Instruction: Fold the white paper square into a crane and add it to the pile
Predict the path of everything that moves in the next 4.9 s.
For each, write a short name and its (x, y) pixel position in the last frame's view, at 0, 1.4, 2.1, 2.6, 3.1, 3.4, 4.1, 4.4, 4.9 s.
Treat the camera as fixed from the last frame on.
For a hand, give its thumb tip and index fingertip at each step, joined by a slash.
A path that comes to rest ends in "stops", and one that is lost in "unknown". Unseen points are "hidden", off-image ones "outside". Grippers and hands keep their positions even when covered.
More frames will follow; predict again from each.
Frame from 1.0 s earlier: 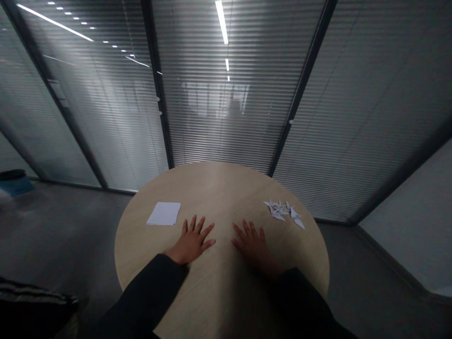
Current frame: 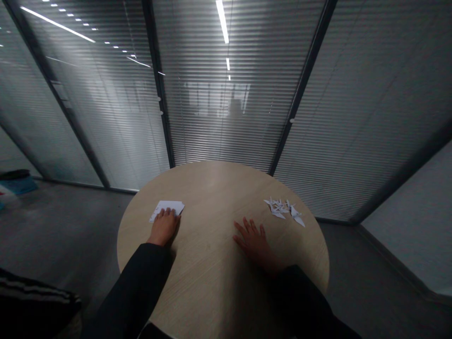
white paper square: (168, 208) (218, 226) (215, 223) (223, 227) (225, 229) (226, 230) (228, 232) (229, 230) (230, 225)
left hand: (180, 216)/(177, 212) (216, 218)/(219, 218) (215, 220)/(217, 217) (223, 231)/(228, 228) (227, 236)/(229, 232) (227, 236)/(228, 233) (228, 237)/(229, 236) (227, 235)/(226, 232) (223, 220)/(222, 222)
right hand: (236, 238)/(236, 225) (231, 220)/(229, 218) (225, 239)/(222, 239) (231, 226)/(229, 227) (232, 223)/(235, 220) (231, 223)/(231, 219) (231, 223)/(230, 223) (233, 221)/(232, 221) (238, 217)/(238, 218)

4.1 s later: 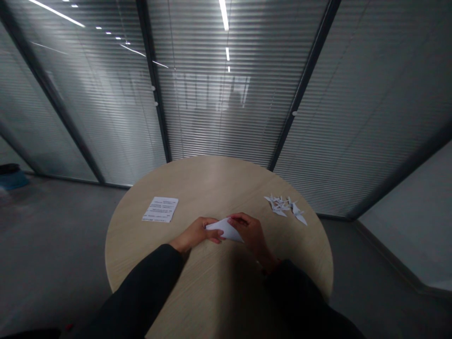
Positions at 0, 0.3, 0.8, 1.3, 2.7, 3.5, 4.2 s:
white paper square: (226, 229) (227, 227) (228, 222) (229, 222) (224, 220) (225, 217) (223, 213)
left hand: (226, 234)/(227, 232) (224, 231)/(224, 228) (221, 217)/(220, 218) (214, 209)/(218, 216) (226, 218)/(227, 222) (229, 226)/(230, 229) (224, 220)/(224, 231)
right hand: (229, 219)/(228, 219) (231, 217)/(230, 218) (237, 213)/(236, 214) (236, 212)/(236, 213) (232, 215)/(233, 213) stops

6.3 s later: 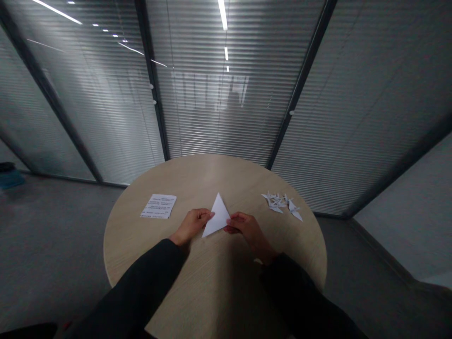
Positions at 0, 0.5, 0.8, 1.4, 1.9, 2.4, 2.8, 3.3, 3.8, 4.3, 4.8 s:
white paper square: (217, 217) (215, 222) (213, 222) (216, 215) (223, 220) (225, 228) (225, 226) (227, 223) (226, 222) (222, 220) (220, 215)
left hand: (217, 213)/(209, 224) (216, 211)/(213, 221) (216, 211)/(210, 221) (217, 214)/(217, 221) (227, 227)/(227, 223) (227, 230)/(226, 233) (225, 227)/(224, 227) (226, 225)/(224, 214) (223, 219)/(217, 216) (220, 213)/(216, 209) (216, 210)/(217, 218)
right hand: (226, 220)/(229, 221) (224, 225)/(227, 224) (223, 224)/(225, 224) (220, 227)/(217, 228) (227, 218)/(227, 218) (225, 217)/(226, 212) (227, 216)/(226, 214) (230, 213)/(229, 212) stops

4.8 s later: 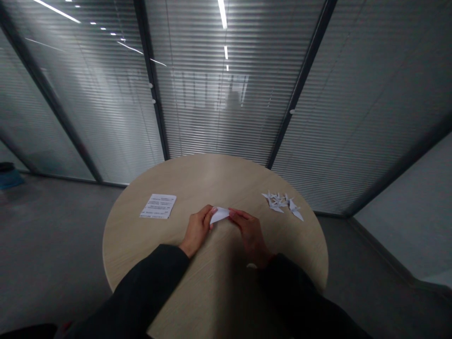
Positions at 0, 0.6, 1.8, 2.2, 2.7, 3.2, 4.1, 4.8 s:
white paper square: (220, 215) (220, 223) (216, 228) (214, 227) (221, 221) (214, 216) (218, 214) (215, 212)
left hand: (215, 210)/(217, 218) (221, 215)/(221, 224) (219, 215)/(215, 223) (215, 214)/(213, 220) (223, 227)/(225, 211) (213, 209)/(216, 208) (214, 215)/(218, 209) (207, 209)/(212, 205)
right hand: (229, 212)/(227, 210) (226, 216)/(223, 217) (219, 222)/(218, 225) (220, 224)/(219, 226) (225, 218)/(227, 224) (228, 215)/(229, 220) (225, 219)/(229, 220) (233, 219)/(220, 214)

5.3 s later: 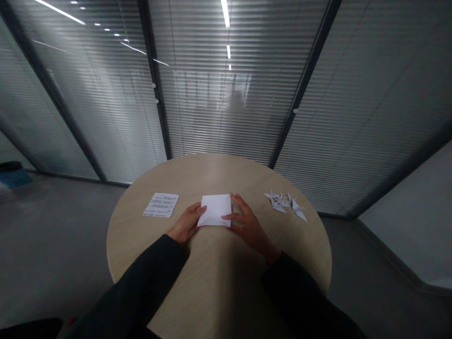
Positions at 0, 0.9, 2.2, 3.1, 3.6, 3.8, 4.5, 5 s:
white paper square: (215, 210) (226, 207) (227, 208) (231, 207) (232, 205) (232, 205) (228, 206) (228, 207)
left hand: (209, 208)/(213, 204) (225, 222)/(223, 207) (219, 212)/(209, 195) (216, 209)/(213, 206) (215, 207)/(213, 206) (214, 204)/(213, 206) (219, 206)/(216, 212) (225, 212)/(220, 217)
right hand: (225, 224)/(223, 220) (232, 212)/(240, 204) (229, 218)/(228, 217) (233, 216)/(231, 217) (233, 215)/(232, 216) (233, 215)/(233, 218) (229, 215)/(228, 214) (227, 216)/(226, 215)

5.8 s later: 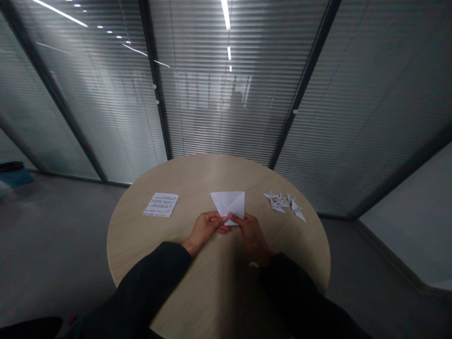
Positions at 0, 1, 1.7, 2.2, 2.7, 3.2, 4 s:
white paper square: (230, 205) (228, 208) (226, 219) (221, 219) (217, 223) (218, 227) (218, 231)
left hand: (230, 217)/(228, 222) (222, 209)/(220, 214) (219, 205)/(219, 210) (214, 200)/(209, 212) (218, 206)/(213, 212) (222, 211)/(217, 215) (221, 209)/(219, 214)
right hand: (228, 213)/(227, 214) (226, 217)/(224, 213) (235, 208)/(232, 203) (232, 220)/(219, 213) (225, 220)/(222, 208) (220, 225)/(221, 224) (218, 231)/(216, 228)

